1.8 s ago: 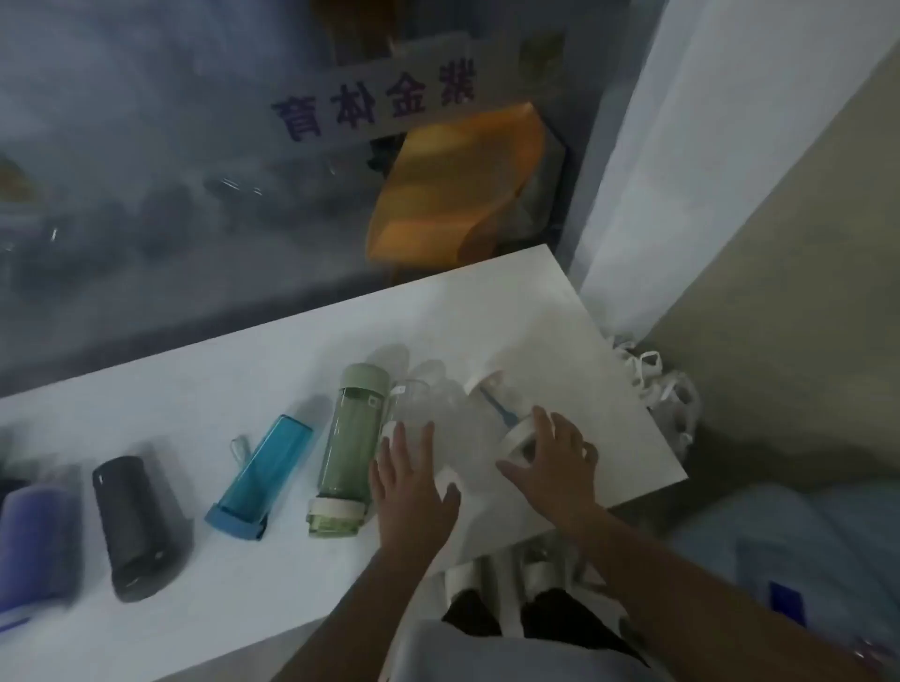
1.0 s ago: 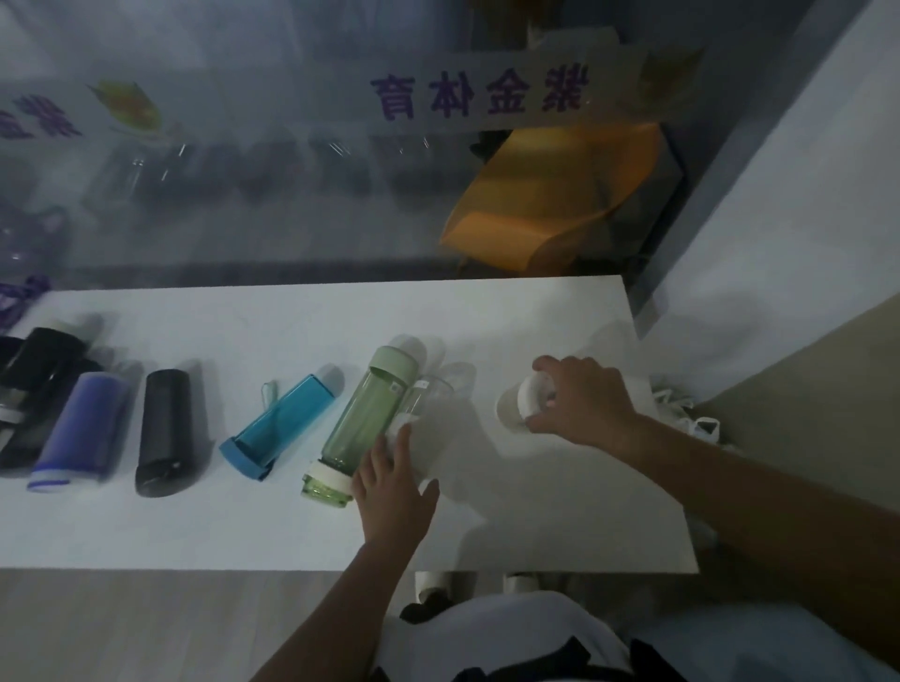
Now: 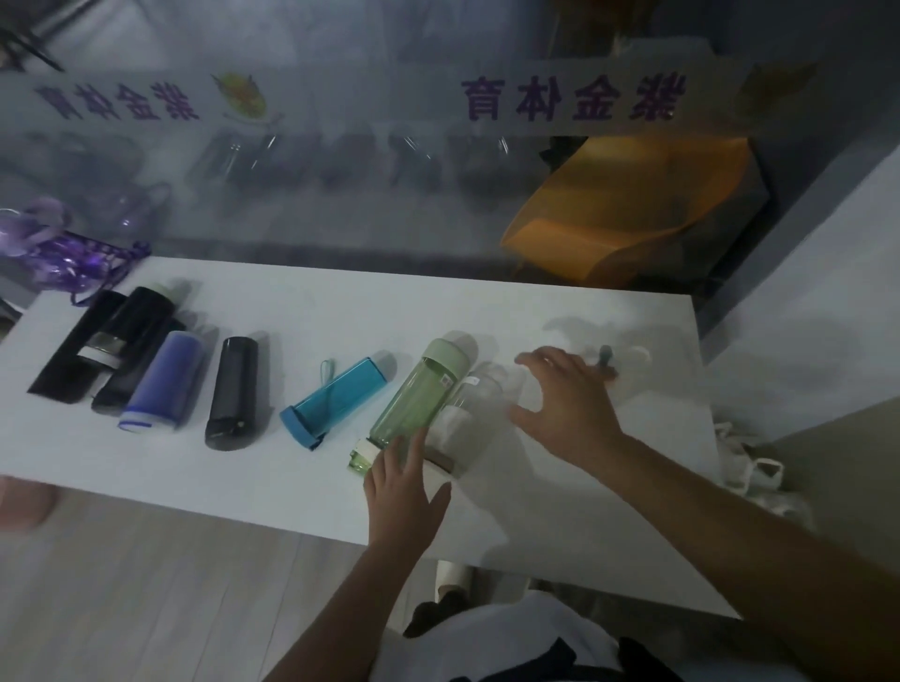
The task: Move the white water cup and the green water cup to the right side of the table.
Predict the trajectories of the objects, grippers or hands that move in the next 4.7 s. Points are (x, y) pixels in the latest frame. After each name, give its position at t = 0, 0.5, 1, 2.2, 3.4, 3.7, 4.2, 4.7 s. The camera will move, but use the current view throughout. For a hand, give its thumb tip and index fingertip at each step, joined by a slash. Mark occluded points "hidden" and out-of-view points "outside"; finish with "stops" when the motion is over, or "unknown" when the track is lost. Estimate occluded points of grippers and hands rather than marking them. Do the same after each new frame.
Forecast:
clear cup with gray lid: (467, 415) (467, 415) (456, 421) (525, 437) (517, 445) (518, 450) (523, 449) (509, 447)
green water bottle: (413, 404) (413, 404) (404, 408) (411, 405) (420, 385) (466, 332) (485, 329) (480, 326)
left hand: (452, 479)/(419, 425) (408, 490)/(364, 435) (393, 475)/(368, 420) (396, 460)/(374, 422) (400, 431)/(378, 390) (463, 338)/(453, 287) (499, 326)/(502, 261) (452, 340)/(427, 280)
right hand: (501, 403)/(516, 357) (432, 448)/(466, 465) (413, 436)/(461, 453) (474, 450)/(516, 405) (499, 454)/(508, 414) (503, 467)/(513, 419) (511, 471)/(520, 422) (459, 443)/(468, 392)

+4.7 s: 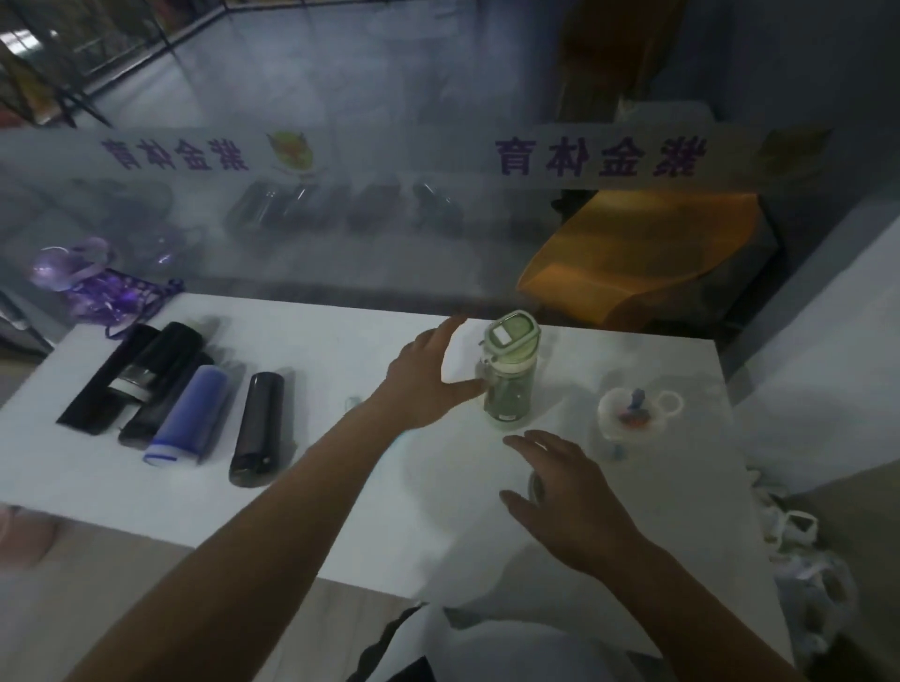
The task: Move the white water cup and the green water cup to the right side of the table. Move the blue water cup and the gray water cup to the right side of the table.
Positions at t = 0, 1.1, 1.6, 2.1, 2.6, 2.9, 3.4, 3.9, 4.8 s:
teal blue water bottle: hidden (373, 432) (380, 440) (397, 457) (387, 467) stops
dark gray water bottle: (257, 427) (247, 417) (255, 418) (265, 413) (264, 414) (259, 414) (253, 416) (273, 335) (261, 332)
left hand: (488, 379)/(462, 320) (266, 477)/(256, 426) (263, 486)/(265, 433) (272, 473)/(277, 433) (271, 471)/(272, 433) (271, 454)/(240, 414) (252, 459)/(224, 432) (262, 328)/(259, 295) (233, 337)/(226, 296)
right hand: (498, 484)/(505, 431) (330, 482)/(301, 455) (342, 486)/(320, 450) (353, 462)/(401, 426) (345, 475)/(395, 436) (320, 444)/(365, 401) (329, 407)/(352, 388) (324, 403)/(352, 389) (244, 445)/(278, 414)

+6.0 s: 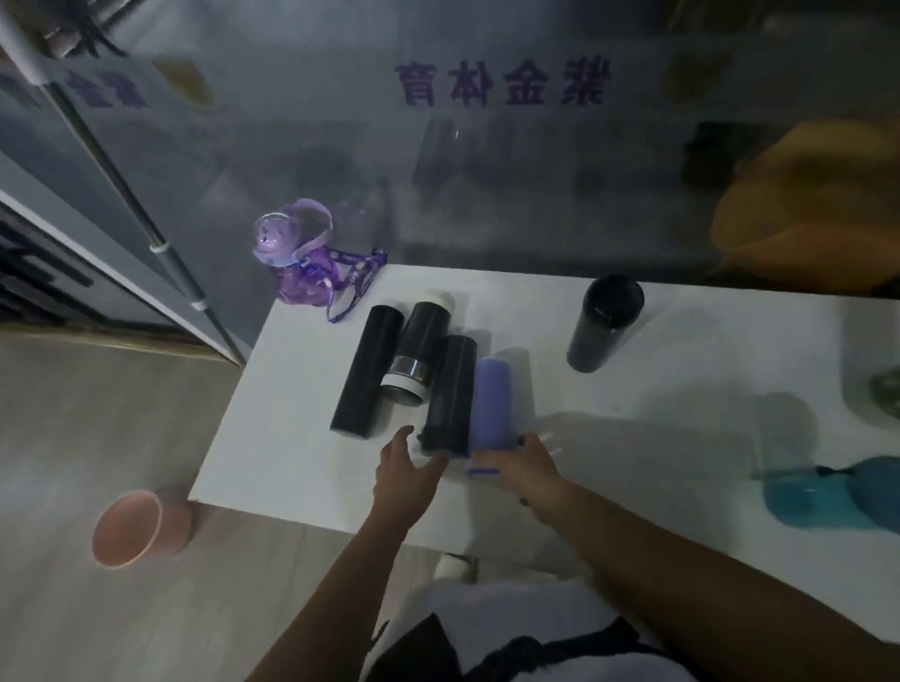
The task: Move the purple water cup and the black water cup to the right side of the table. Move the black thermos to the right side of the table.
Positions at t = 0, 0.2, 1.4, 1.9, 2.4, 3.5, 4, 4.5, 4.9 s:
purple cup with blue-striped lid: (491, 412) (489, 414) (639, 452) (631, 451) stops
black bottle with wrist strap: (450, 397) (447, 396) (456, 394) (459, 349) (485, 331) (471, 317) stops
tall black thermos: (367, 370) (367, 370) (367, 370) (367, 370) (367, 370) (369, 371) (341, 375) (270, 366) (285, 377)
left hand: (450, 452)/(414, 428) (441, 450)/(414, 424) (467, 448)/(435, 425) (460, 368)/(441, 329) (485, 336)/(506, 290) (368, 432)/(328, 411) (334, 425)/(300, 406) (274, 356)/(248, 313) (282, 386)/(269, 330)
right hand: (470, 454)/(505, 446) (455, 460)/(492, 456) (623, 457)/(671, 397) (584, 462)/(611, 425) (532, 497)/(553, 469) (425, 483)/(446, 451) (429, 458)/(439, 428) (415, 437)/(419, 415) (404, 410)/(414, 392)

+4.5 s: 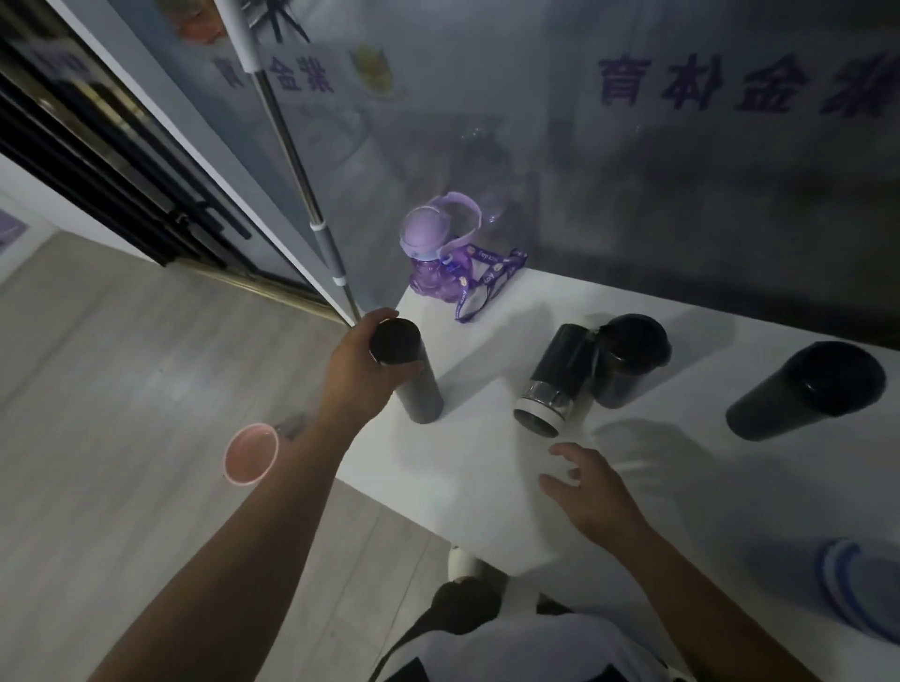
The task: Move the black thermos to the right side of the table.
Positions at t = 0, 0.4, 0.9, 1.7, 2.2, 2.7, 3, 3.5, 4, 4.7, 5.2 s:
tall black thermos: (406, 368) (414, 381) (418, 384) (418, 384) (418, 384) (418, 384) (418, 384) (412, 383) (469, 315) (477, 254) (475, 255)
black thermos with silver band: (555, 380) (555, 380) (555, 380) (528, 364) (500, 386) (491, 396) (501, 395) stops
left hand: (417, 366)/(399, 318) (419, 396)/(416, 338) (382, 342)/(389, 324) (407, 427)/(407, 382) (403, 425)/(407, 383) (406, 428)/(409, 384) (403, 426)/(405, 376) (393, 453)/(387, 400) (389, 450)/(385, 397) (390, 442)/(387, 394) (387, 439)/(387, 389)
right hand: (541, 476)/(546, 451) (532, 443)/(544, 424) (508, 409)/(547, 391) (497, 398)/(547, 394) (484, 389)/(513, 342) (480, 408)/(513, 345) (405, 399)/(431, 324) (378, 389)/(395, 333) (443, 310)/(456, 267) (449, 243)/(465, 210) (449, 247)/(483, 197)

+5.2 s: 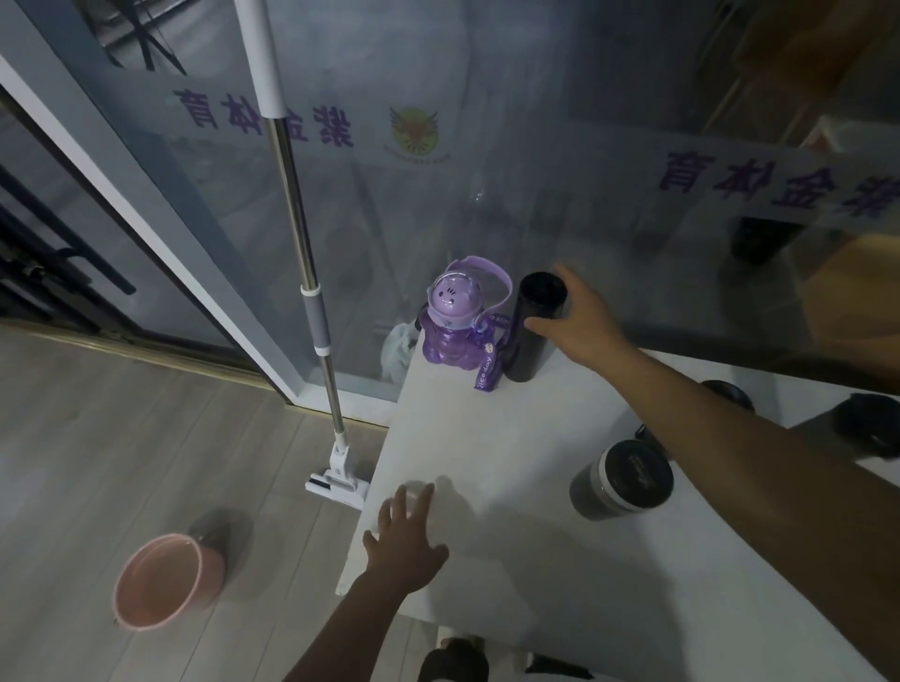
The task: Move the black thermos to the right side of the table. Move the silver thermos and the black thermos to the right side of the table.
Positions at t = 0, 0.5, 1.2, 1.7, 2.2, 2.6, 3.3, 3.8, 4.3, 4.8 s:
black bottle with wrist strap: (714, 404) (714, 404) (714, 404) (714, 404) (714, 404) (714, 404) (699, 423) (685, 383) (672, 363) (679, 359)
black thermos with silver band: (622, 480) (622, 480) (624, 470) (618, 358) (609, 349) (607, 348) stops
left hand: (446, 543)/(430, 480) (587, 505)/(567, 421) (648, 507)/(640, 434) (644, 370)/(638, 320) (635, 361)/(625, 310) (639, 362)/(624, 298) (549, 541)/(526, 476) (542, 555)/(532, 485) (540, 555)/(535, 487) (573, 529)/(560, 467)
right hand: (525, 321)/(552, 268) (684, 488)/(710, 450) (726, 505)/(736, 470) (733, 536)/(737, 506) (743, 568)/(748, 540) (726, 570)/(732, 542) (704, 442)/(726, 377) (691, 395)/(698, 353) (676, 367)/(685, 330) (727, 402)/(755, 352)

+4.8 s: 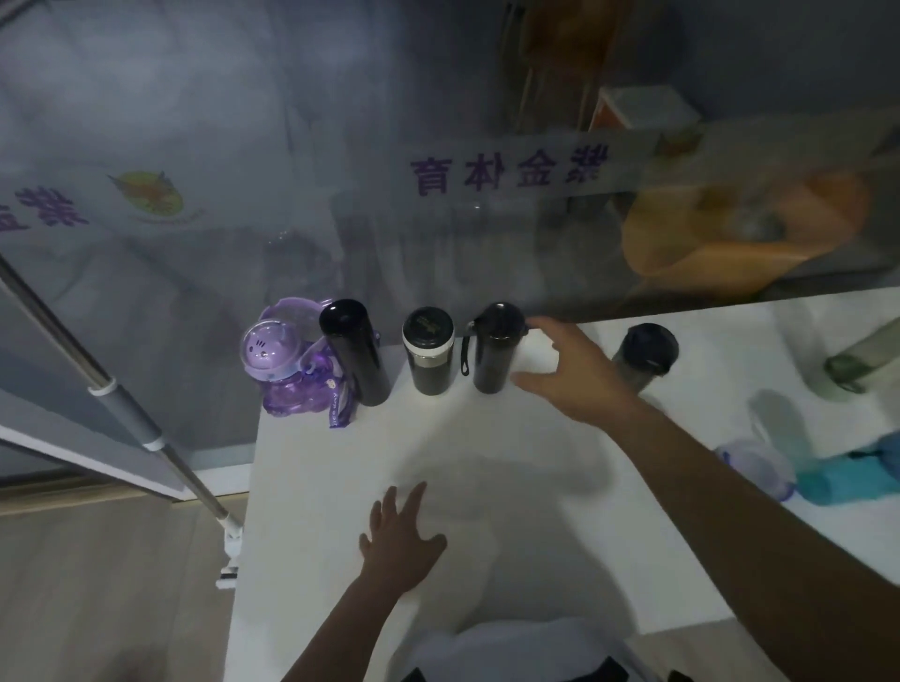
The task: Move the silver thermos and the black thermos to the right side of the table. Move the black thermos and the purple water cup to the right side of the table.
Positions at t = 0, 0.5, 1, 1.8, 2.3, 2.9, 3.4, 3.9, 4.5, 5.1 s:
dark gray water bottle: (643, 357) (643, 357) (667, 359) (605, 329) (582, 337) (575, 334) (564, 334) stops
purple cup with blue-striped lid: (752, 470) (752, 470) (752, 470) (752, 470) (752, 470) (734, 471) (715, 475) (651, 349) (617, 332) (620, 332)
left hand: (443, 535)/(423, 478) (542, 495)/(528, 432) (679, 405)/(642, 332) (612, 328)/(606, 287) (591, 338)/(593, 296) (599, 340)/(588, 281) (560, 504)/(517, 455) (557, 526)/(519, 467) (553, 524)/(520, 466) (556, 517)/(521, 462)
right hand: (512, 376)/(526, 323) (680, 502)/(709, 448) (769, 435)/(763, 393) (795, 430)/(776, 396) (783, 445)/(773, 411) (758, 498)/(736, 429) (731, 502)/(721, 436) (661, 355)/(661, 307) (620, 327)/(623, 285) (619, 331)/(623, 285)

